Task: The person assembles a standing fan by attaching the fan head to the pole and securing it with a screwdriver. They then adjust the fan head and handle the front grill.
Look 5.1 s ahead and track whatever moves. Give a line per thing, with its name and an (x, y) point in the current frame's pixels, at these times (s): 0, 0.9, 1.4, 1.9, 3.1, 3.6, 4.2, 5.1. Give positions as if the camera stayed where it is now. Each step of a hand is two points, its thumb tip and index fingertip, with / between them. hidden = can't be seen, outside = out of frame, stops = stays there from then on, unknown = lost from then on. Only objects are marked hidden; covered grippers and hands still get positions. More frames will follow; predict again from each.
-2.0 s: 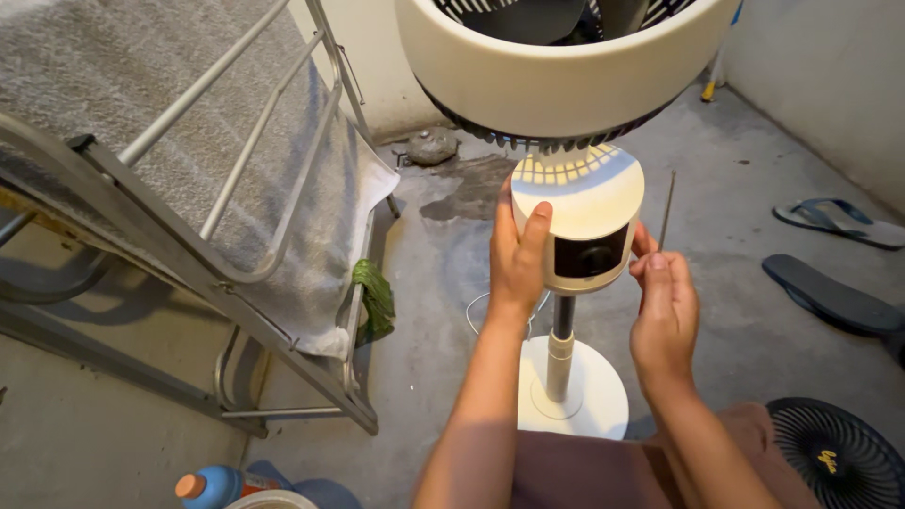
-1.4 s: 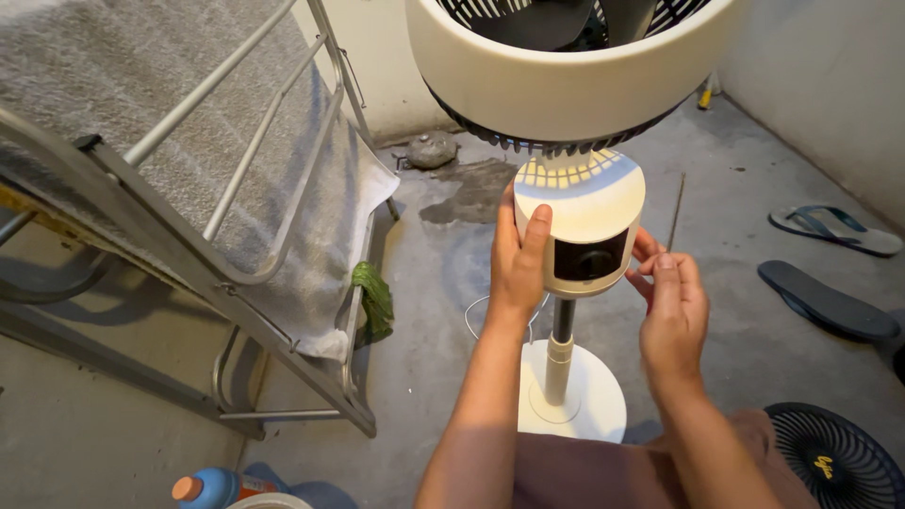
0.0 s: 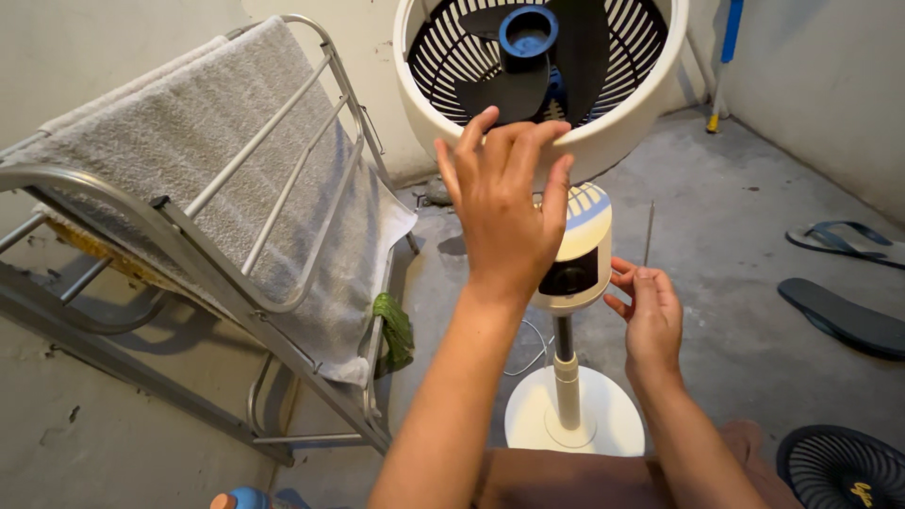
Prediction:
white standing fan: (573, 219) (558, 213) (565, 225) (567, 226) (561, 247) (562, 252) (568, 257) (562, 250)
red-handled screwdriver: (646, 263) (635, 261) (632, 261) (633, 259) (626, 265) (612, 283) (601, 281) (608, 271)
left hand: (566, 160)/(563, 131) (553, 254)/(567, 234) (554, 268)/(566, 252) (533, 286)/(517, 263) (526, 268)/(490, 223) (479, 259)/(515, 243) (500, 266)/(537, 261) (493, 267)/(494, 239)

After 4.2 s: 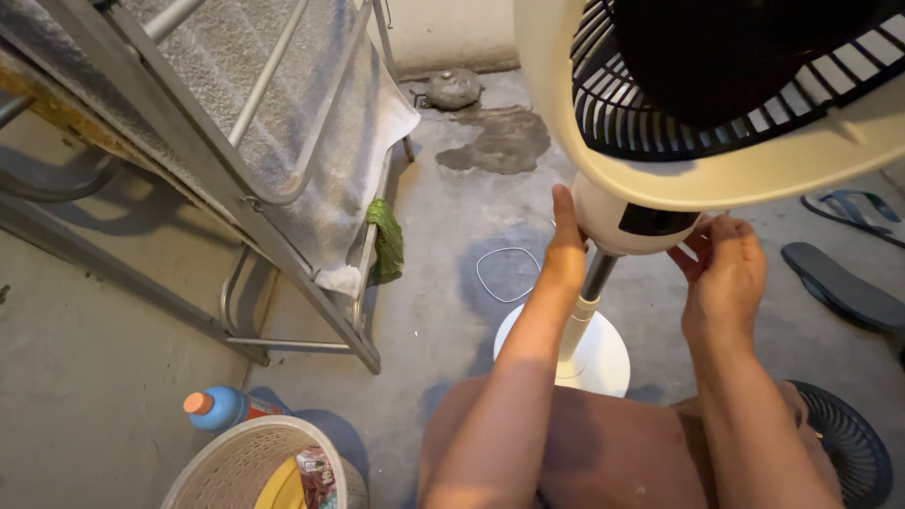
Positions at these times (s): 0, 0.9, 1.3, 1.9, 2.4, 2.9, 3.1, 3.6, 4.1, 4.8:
white standing fan: (639, 191) (646, 180) (651, 181) (600, 186) (596, 186) (659, 187) stops
red-handled screwdriver: (714, 226) (731, 215) (733, 213) outside outside outside outside stops
round black front fan grill: (844, 445) (844, 445) (844, 445) (844, 445) (844, 445) (844, 445) (844, 445) (844, 445) (844, 445) (825, 451)
black cloth: hidden hidden hidden hidden outside outside outside outside (844, 502) outside
left hand: (557, 190)/(589, 190) (565, 191)/(559, 155) (600, 196)/(580, 154) (533, 196)/(534, 191) (525, 191)/(520, 192) (539, 196)/(537, 189) (440, 232)/(457, 224) (437, 268)/(453, 261) (485, 283)/(490, 280) (484, 283)/(487, 281)
right hand: (726, 219)/(706, 225) (724, 218)/(701, 225) (721, 218)/(697, 226) (842, 281)/(811, 286) outside outside (788, 507)/(827, 488) (801, 499)/(802, 492) (792, 492)/(795, 485) (860, 506)/outside

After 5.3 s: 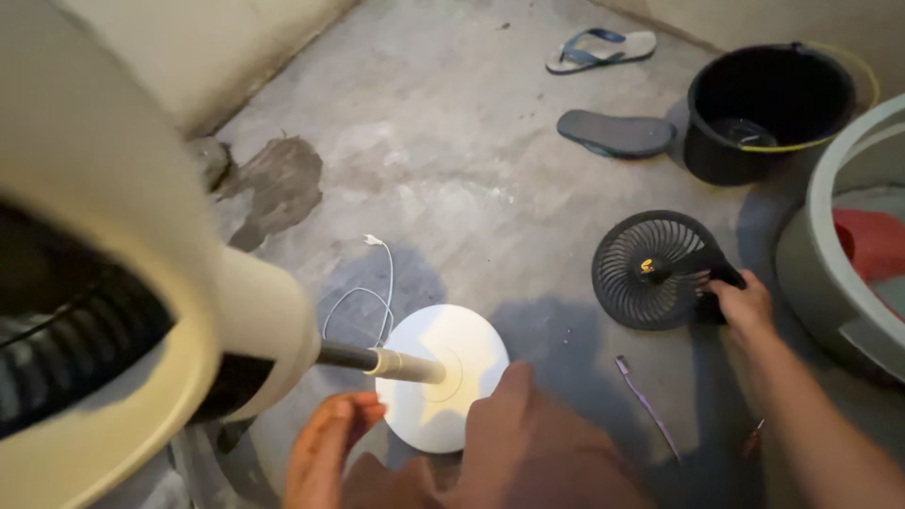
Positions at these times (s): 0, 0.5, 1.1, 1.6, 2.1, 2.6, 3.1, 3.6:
round black front fan grill: (655, 269) (660, 237) (575, 300) (525, 301) (497, 304) (477, 282) (473, 292) (455, 312)
black cloth: (711, 276) (771, 319) (723, 423) (474, 492) outside outside outside outside
left hand: (339, 408)/(365, 398) outside/(447, 470) (456, 290)/(456, 259) (448, 285)/(477, 264) (441, 286)/(468, 266) (420, 289)/(449, 263) (412, 295)/(443, 267) (410, 306)/(442, 269)
right hand: (713, 282)/(721, 273) (756, 270)/(755, 247) (740, 270)/(723, 241) (662, 243)/(662, 173) (520, 307)/(497, 259) (508, 384)/(482, 364) (560, 352)/(533, 334) (531, 326)/(498, 297)

